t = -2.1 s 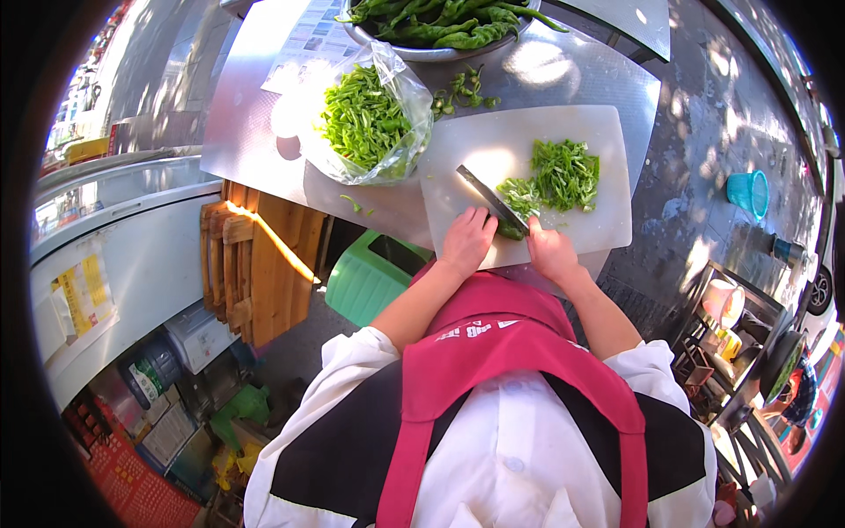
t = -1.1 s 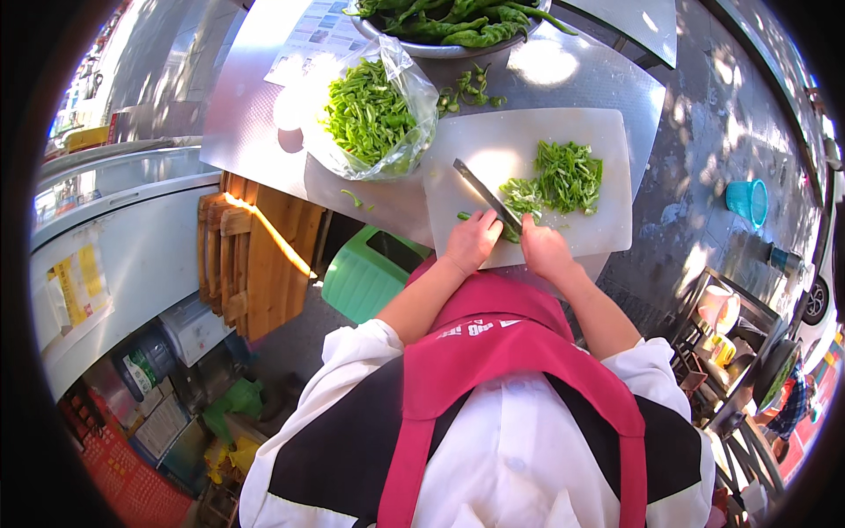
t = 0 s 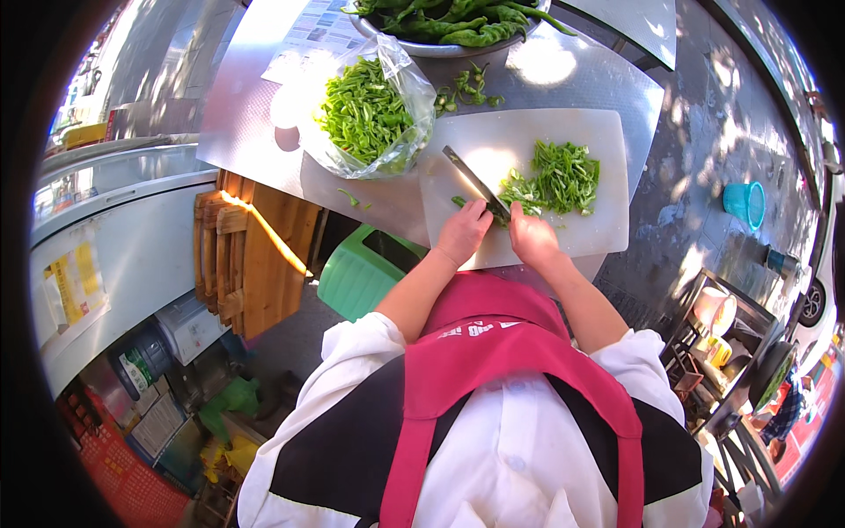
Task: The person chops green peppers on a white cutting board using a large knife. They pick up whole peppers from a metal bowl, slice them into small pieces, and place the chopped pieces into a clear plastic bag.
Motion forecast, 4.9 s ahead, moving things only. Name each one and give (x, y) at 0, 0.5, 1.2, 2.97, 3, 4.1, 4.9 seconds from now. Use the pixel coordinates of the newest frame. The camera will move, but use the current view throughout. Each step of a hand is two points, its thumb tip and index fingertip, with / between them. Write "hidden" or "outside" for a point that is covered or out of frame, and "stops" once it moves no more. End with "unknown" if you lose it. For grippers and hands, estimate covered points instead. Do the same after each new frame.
large kitchen knife: (477, 183) (474, 181) (486, 194) (470, 194) (468, 192) (469, 202) (464, 200)
short green pepper piece: (488, 211) (485, 208) (488, 216) (474, 222) (473, 221) (471, 228) (476, 231)
left hand: (483, 221)/(487, 218) (484, 222)/(486, 218) (476, 225)/(479, 222) (471, 232)/(473, 230) (470, 233)/(473, 230) (458, 224)/(461, 217) (466, 230)/(467, 227)
right hand: (521, 227)/(519, 210) (512, 223)/(513, 213) (526, 241)/(525, 227) (507, 233)/(507, 220) (504, 233)/(505, 222) (513, 237)/(509, 222) (504, 237)/(503, 227)

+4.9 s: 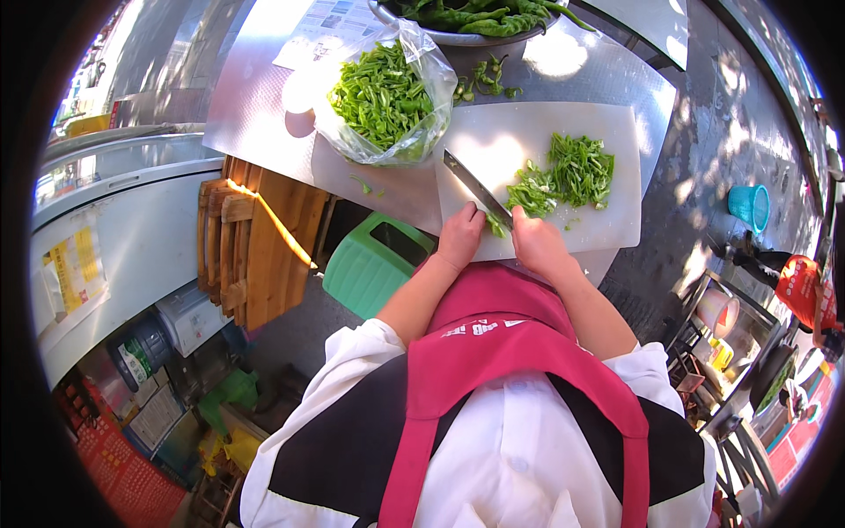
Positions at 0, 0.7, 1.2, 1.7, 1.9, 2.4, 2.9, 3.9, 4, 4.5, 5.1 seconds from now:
large kitchen knife: (479, 190) (492, 201) (479, 190) (471, 186) (470, 185) (496, 195) (484, 198) (478, 189) (477, 183) (471, 183) (544, 191)
small heap of sliced green pepper: (532, 190) (532, 190) (532, 190) (532, 190) (532, 190) (532, 190) (532, 190) (532, 190) (532, 190) (532, 190) (553, 180)
left hand: (480, 220)/(481, 217) (482, 230)/(485, 227) (482, 232)/(486, 229) (481, 232)/(487, 227) (481, 230)/(487, 225) (487, 224)/(491, 220) (483, 230)/(495, 221) (486, 223)/(490, 218) (485, 223)/(489, 218) (483, 223)/(486, 218) (446, 216)/(447, 206)
right hand: (518, 229)/(518, 219) (533, 246)/(530, 230) (525, 234)/(522, 220) (515, 231)/(513, 217) (511, 232)/(511, 219) (531, 238)/(535, 225) (532, 243)/(529, 225) (516, 235)/(516, 221) (516, 230)/(515, 213) (511, 226)/(510, 209) (571, 234)/(574, 228)

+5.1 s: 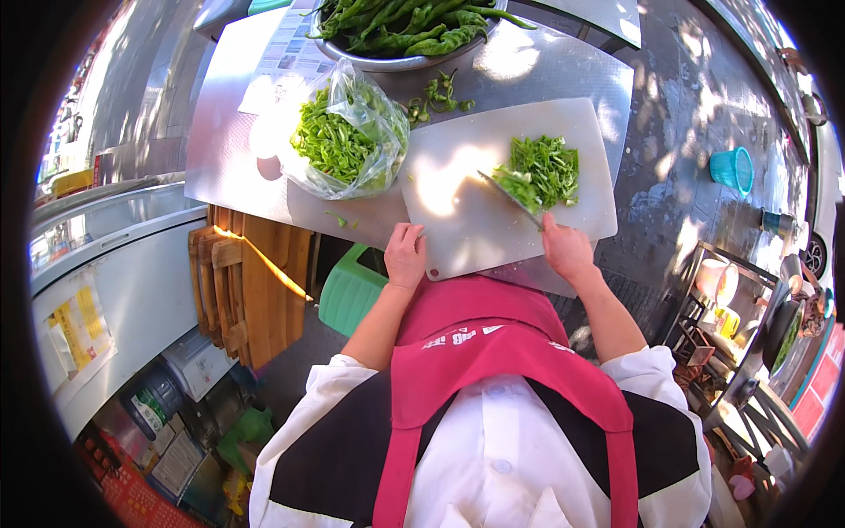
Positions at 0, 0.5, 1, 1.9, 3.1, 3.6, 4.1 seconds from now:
large kitchen knife: (512, 198) (490, 217) (510, 216) (501, 214) (498, 218) (497, 218) (491, 187)
long green pepper: hidden hidden hidden outside (453, 239) (439, 240) (443, 232)
small heap of sliced green pepper: (519, 186) (536, 175) stops
left hand: (421, 239)/(421, 229) (423, 217)/(425, 210) (398, 47)/(415, 32) outside (479, 236)/(464, 224) (482, 220)/(482, 211) (480, 227)/(486, 213)
right hand: (546, 236)/(548, 229) (516, 257)/(522, 248) (530, 261)/(536, 255) (519, 258)/(527, 249) (531, 266)/(534, 256) (534, 266)/(537, 258) (511, 240)/(517, 230)

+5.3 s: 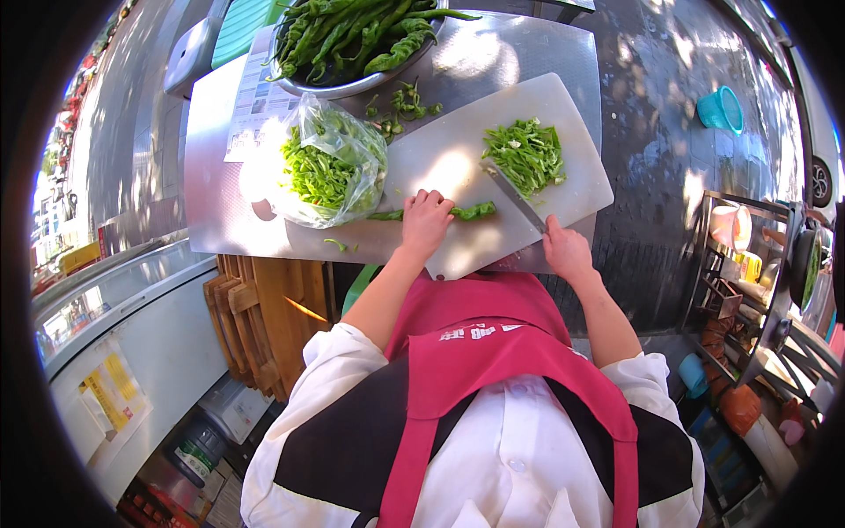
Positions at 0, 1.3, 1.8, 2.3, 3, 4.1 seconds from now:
large kitchen knife: (515, 195) (502, 186) (479, 174) (487, 181) (486, 187) (479, 182)
long green pepper: (433, 214) (455, 196) (453, 197) (455, 204) (454, 201) (450, 200)
left hand: (452, 217)/(451, 207) (478, 205)/(483, 201) (480, 208)/(486, 202) (479, 217)/(486, 206) (486, 211)/(486, 208) (482, 219)/(484, 208)
right hand: (547, 236)/(552, 228) (558, 214)/(550, 200) (530, 201)/(529, 192) (532, 210)/(532, 198) (538, 217)/(532, 201) (524, 213)/(525, 199)

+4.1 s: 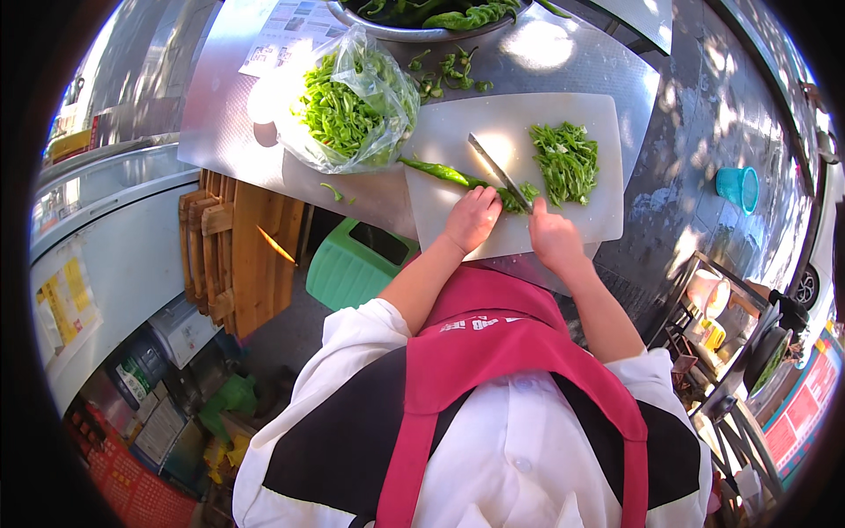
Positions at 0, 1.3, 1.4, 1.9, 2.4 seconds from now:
large kitchen knife: (500, 173) (491, 168) (490, 178) (486, 166) (480, 165)
left hand: (492, 211)/(497, 201) (481, 198)/(486, 191) (475, 191)/(479, 188) (474, 198)/(478, 193) (475, 199)/(477, 195)
right hand: (535, 219)/(540, 206) (518, 215)/(525, 204) (525, 217)/(530, 205) (519, 220)/(524, 203) (509, 209)/(516, 200)

